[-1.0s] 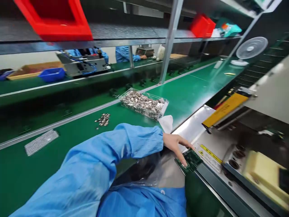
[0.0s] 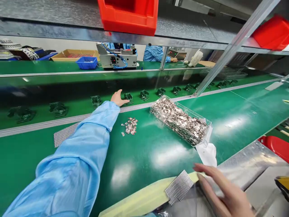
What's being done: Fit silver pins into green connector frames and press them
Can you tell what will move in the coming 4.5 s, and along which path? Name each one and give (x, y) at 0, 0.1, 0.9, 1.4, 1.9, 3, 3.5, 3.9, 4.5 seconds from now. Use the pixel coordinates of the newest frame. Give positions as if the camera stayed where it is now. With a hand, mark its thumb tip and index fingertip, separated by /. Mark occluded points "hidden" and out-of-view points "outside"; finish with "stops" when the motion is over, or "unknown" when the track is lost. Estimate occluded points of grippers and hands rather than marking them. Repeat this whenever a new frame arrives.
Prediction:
green connector frame: (96, 101) (96, 101) (105, 157) (110, 161) (135, 170) (139, 184) (137, 186) (140, 195) (191, 180)
left hand: (127, 101)/(121, 91) (117, 101)/(112, 91) (112, 166)/(110, 144) (114, 170)/(110, 150) (140, 183)/(133, 159) (136, 186)/(139, 173) (135, 184)/(137, 174) (140, 195)/(141, 182) (197, 192)/(184, 171)
right hand: (189, 173)/(183, 163) (167, 159)/(162, 154) (139, 198)/(135, 191) outside/(139, 212) (141, 205)/(134, 199) (143, 186)/(149, 177) (139, 187)/(148, 181) (142, 198)/(155, 200) (185, 207)/(177, 204)

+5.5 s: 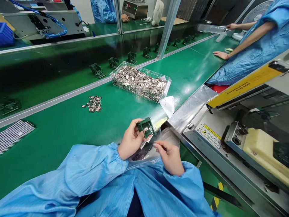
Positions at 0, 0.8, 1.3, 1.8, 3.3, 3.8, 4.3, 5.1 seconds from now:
green connector frame: (282, 153) (282, 153) (282, 153) (282, 153) (188, 142) (176, 121) (82, 77) (89, 74)
green connector frame: (146, 128) (147, 134) (159, 143) (213, 169) outside hidden hidden hidden
green connector frame: (9, 107) (9, 107) (9, 107) (9, 107) (9, 107) (9, 107) (9, 107) (60, 110)
left hand: (149, 131)/(144, 122) (143, 137)/(144, 128) (157, 145)/(158, 136) (208, 167)/(218, 158) (189, 150)/(201, 139) (168, 128)/(179, 112) (84, 76)/(71, 70) (70, 111)/(66, 101)
right hand: (154, 144)/(151, 145) (148, 134)/(147, 136) (160, 142)/(166, 139) (215, 183)/(237, 162) unknown

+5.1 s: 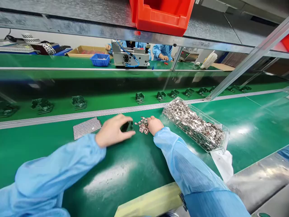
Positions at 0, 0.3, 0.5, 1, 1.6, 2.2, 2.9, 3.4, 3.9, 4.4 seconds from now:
green connector frame: (127, 127) (128, 149) (130, 150) (166, 182) (167, 188) (170, 197) (213, 187) (208, 191) (199, 194) (203, 201)
small silver metal contact: hidden (155, 127) (162, 167) (173, 191) hidden hidden hidden hidden hidden hidden
thin silver pin: hidden hidden hidden hidden hidden hidden (194, 208) (201, 210) (210, 212) hidden
left hand: (133, 130)/(132, 120) (131, 165)/(127, 133) (127, 161)/(127, 135) (169, 197)/(166, 172) (165, 189)/(166, 177) (169, 196)/(170, 184) (223, 199)/(206, 177) (210, 196)/(203, 178) (201, 199)/(194, 180) (195, 201)/(197, 188)
right hand: (147, 124)/(148, 123) (160, 130)/(155, 129) (165, 163)/(162, 163) (174, 192)/(172, 193) (170, 189)/(169, 192) (174, 198)/(176, 203) (201, 213)/(190, 209) (185, 205)/(178, 215) outside/(209, 213) (202, 201)/(202, 207)

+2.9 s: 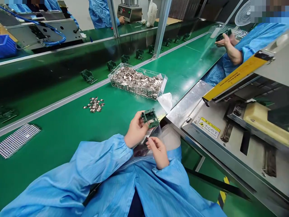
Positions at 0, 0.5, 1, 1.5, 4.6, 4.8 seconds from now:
green connector frame: hidden hidden hidden (260, 133) (75, 81) (79, 80)
green connector frame: (150, 119) (152, 124) (143, 128) (145, 131) hidden hidden
thin silver pin: (147, 139) (149, 137) (152, 134) hidden hidden hidden
left hand: (153, 122)/(147, 116) (153, 126)/(150, 118) (143, 130)/(142, 122) (141, 134)/(142, 126) (79, 81)/(68, 77) (63, 84)/(47, 77)
right hand: (149, 138)/(147, 141) (144, 141)/(143, 149) (154, 136)/(151, 135) (144, 131)/(145, 135) (154, 114)/(156, 111) (118, 101)/(116, 103)

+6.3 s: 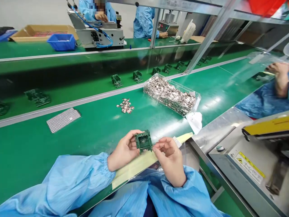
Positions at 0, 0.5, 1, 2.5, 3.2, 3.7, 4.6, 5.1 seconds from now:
green connector frame: (144, 141) (152, 148) (151, 150) (185, 140) (180, 142) (178, 146) hidden outside
thin silver pin: hidden hidden hidden (174, 153) (171, 161) hidden hidden hidden
left hand: (147, 152)/(142, 135) (151, 153)/(151, 140) (150, 151)/(149, 142) (184, 143)/(177, 134) (179, 145)/(174, 135) (173, 149)/(174, 139) outside outside
right hand: (154, 146)/(159, 141) (154, 148)/(161, 143) (154, 150)/(160, 146) (171, 154)/(167, 160) (174, 160)/(171, 162) (177, 147)/(177, 148) unknown

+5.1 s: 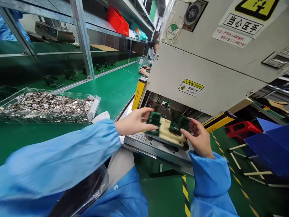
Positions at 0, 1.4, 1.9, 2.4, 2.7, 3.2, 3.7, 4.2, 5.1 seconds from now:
green connector frame: (154, 122) (62, 120) outside outside stops
small silver metal contact: hidden hidden hidden hidden hidden outside (15, 204) (22, 205) hidden
left hand: (156, 130)/(156, 113) (27, 137)/(36, 116) outside unknown

